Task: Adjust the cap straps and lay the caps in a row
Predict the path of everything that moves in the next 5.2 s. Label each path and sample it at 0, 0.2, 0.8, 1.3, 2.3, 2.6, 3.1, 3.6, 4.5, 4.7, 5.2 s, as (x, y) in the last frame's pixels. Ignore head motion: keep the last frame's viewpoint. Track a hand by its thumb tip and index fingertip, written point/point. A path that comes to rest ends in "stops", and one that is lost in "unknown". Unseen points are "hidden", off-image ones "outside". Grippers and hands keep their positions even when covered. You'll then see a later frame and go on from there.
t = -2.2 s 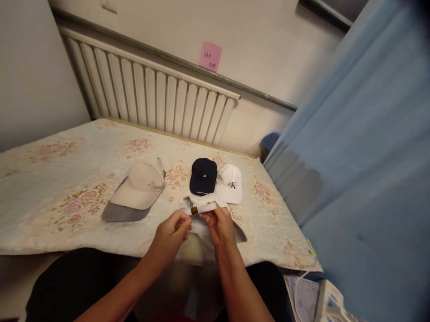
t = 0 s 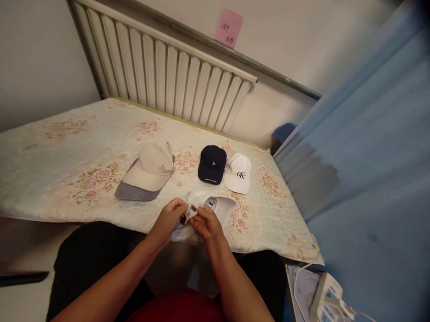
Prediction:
white cap with brass strap buckle: (204, 203) (203, 203) (203, 204) (202, 203) (202, 203) (201, 204) (201, 204) (201, 202) (205, 195) (205, 190) (207, 189)
left hand: (189, 206)/(184, 213) (189, 208)/(185, 215) (187, 210)/(182, 215) (188, 208)/(185, 214) (187, 210)/(181, 216) (186, 211)/(180, 217) (185, 210)/(178, 216) (183, 215)/(182, 199) (194, 211)/(196, 204) (195, 199)/(199, 200) (196, 188)/(201, 181)
right hand: (197, 208)/(195, 203) (196, 209)/(194, 204) (193, 211)/(192, 205) (193, 210)/(193, 205) (192, 214)/(193, 204) (187, 213)/(189, 206) (188, 208)/(191, 212) (187, 203)/(193, 207) (207, 187)/(205, 190) (208, 188)/(206, 189) (217, 191)/(214, 185)

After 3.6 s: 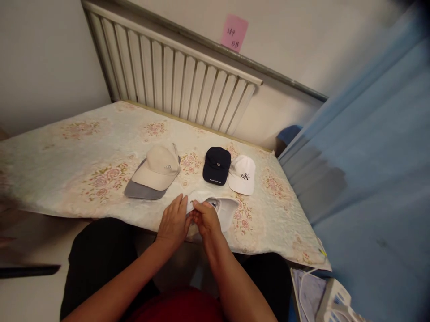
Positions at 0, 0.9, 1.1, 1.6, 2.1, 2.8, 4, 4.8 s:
white cap with brass strap buckle: (207, 201) (211, 194) (211, 189) (212, 188) (216, 183) (216, 184) (226, 201) (223, 200)
left hand: (189, 214)/(188, 198) (201, 210)/(203, 203) (201, 198)/(205, 199) (202, 187)/(207, 181) (194, 186)/(198, 176) (202, 184)/(206, 172) (204, 196)/(211, 184) (202, 195)/(209, 184)
right hand: (193, 202)/(199, 206) (213, 187)/(211, 190) (214, 187)/(212, 188) (223, 190)/(219, 185) (233, 193)/(233, 186) (233, 194)/(233, 184) (248, 209)/(244, 198) (243, 208)/(239, 197)

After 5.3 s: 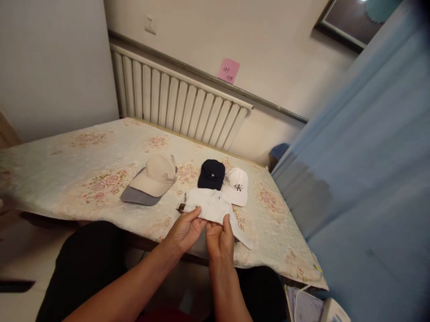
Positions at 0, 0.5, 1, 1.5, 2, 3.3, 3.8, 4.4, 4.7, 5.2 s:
left hand: (203, 207)/(205, 195) (200, 207)/(201, 194) (203, 208)/(206, 196) (203, 205)/(207, 196) (207, 210)/(211, 202) (203, 210)/(209, 203) (197, 205)/(203, 198) stops
right hand: (228, 212)/(226, 203) (229, 212)/(227, 203) (221, 213)/(224, 202) (225, 210)/(219, 200) (217, 212)/(219, 203) (217, 215)/(217, 206) (217, 215)/(216, 206) (218, 216)/(218, 207) (213, 217)/(215, 207) (216, 215)/(216, 205)

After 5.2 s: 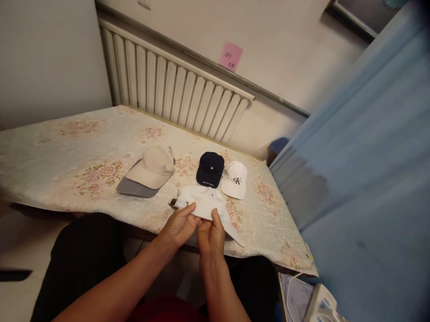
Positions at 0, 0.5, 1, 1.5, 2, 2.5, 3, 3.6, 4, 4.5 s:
left hand: (199, 203)/(201, 192) (199, 204)/(200, 192) (190, 199)/(194, 191) (185, 198)/(189, 189) (188, 198)/(190, 188) (193, 196)/(194, 190) (195, 197)/(198, 191) (197, 200)/(195, 196) (191, 198)/(190, 192) (190, 199)/(192, 189)
right hand: (215, 207)/(216, 198) (218, 208)/(214, 197) (217, 210)/(219, 199) (219, 210)/(221, 200) (218, 209)/(222, 198) (227, 207)/(225, 198) (217, 204)/(215, 195) (217, 206)/(214, 197) (224, 207)/(225, 198) (223, 207)/(223, 199)

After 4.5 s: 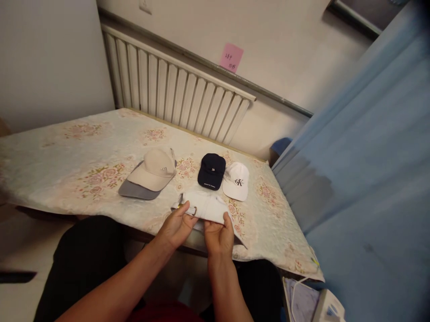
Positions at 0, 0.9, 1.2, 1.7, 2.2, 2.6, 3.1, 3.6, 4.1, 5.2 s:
white cap with brass strap buckle: (207, 207) (206, 206) (208, 206) (210, 206) (210, 206) (209, 206) (211, 207) (203, 204) (207, 203) (208, 194)
left hand: (191, 201)/(194, 192) (189, 202)/(192, 193) (192, 202)/(194, 193) (193, 202)/(195, 193) (195, 201)/(198, 194) (197, 201)/(200, 196) (195, 200)/(199, 194) (190, 194)/(195, 187) (185, 197)/(191, 189) (184, 182)/(189, 173)
right hand: (225, 210)/(224, 201) (224, 212)/(223, 203) (229, 212)/(227, 204) (222, 209)/(222, 200) (218, 209)/(218, 200) (214, 209)/(216, 200) (216, 208)/(220, 199) (210, 203)/(210, 198) (219, 205)/(222, 199) (224, 202)/(228, 194)

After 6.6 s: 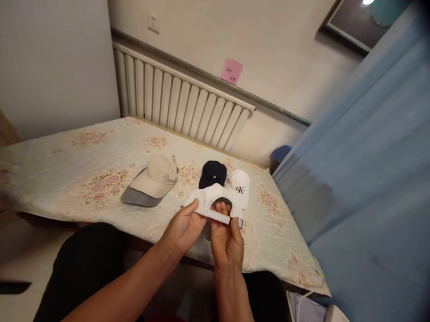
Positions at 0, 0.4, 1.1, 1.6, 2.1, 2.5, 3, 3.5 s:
white cap with brass strap buckle: (213, 199) (216, 204) (220, 205) (215, 204) (217, 210) (219, 211) (213, 210) (213, 210)
left hand: (200, 198)/(205, 188) (208, 205)/(214, 198) (207, 202)/(216, 196) (203, 201)/(210, 194) (207, 207)/(214, 198) (204, 207)/(210, 200) (201, 205)/(206, 197) (195, 205)/(199, 198)
right hand: (235, 215)/(230, 207) (211, 218)/(217, 206) (223, 215)/(226, 213) (223, 215)/(224, 212) (227, 216)/(233, 206) (232, 217)/(238, 206) (222, 216)/(231, 204) (224, 218)/(234, 205)

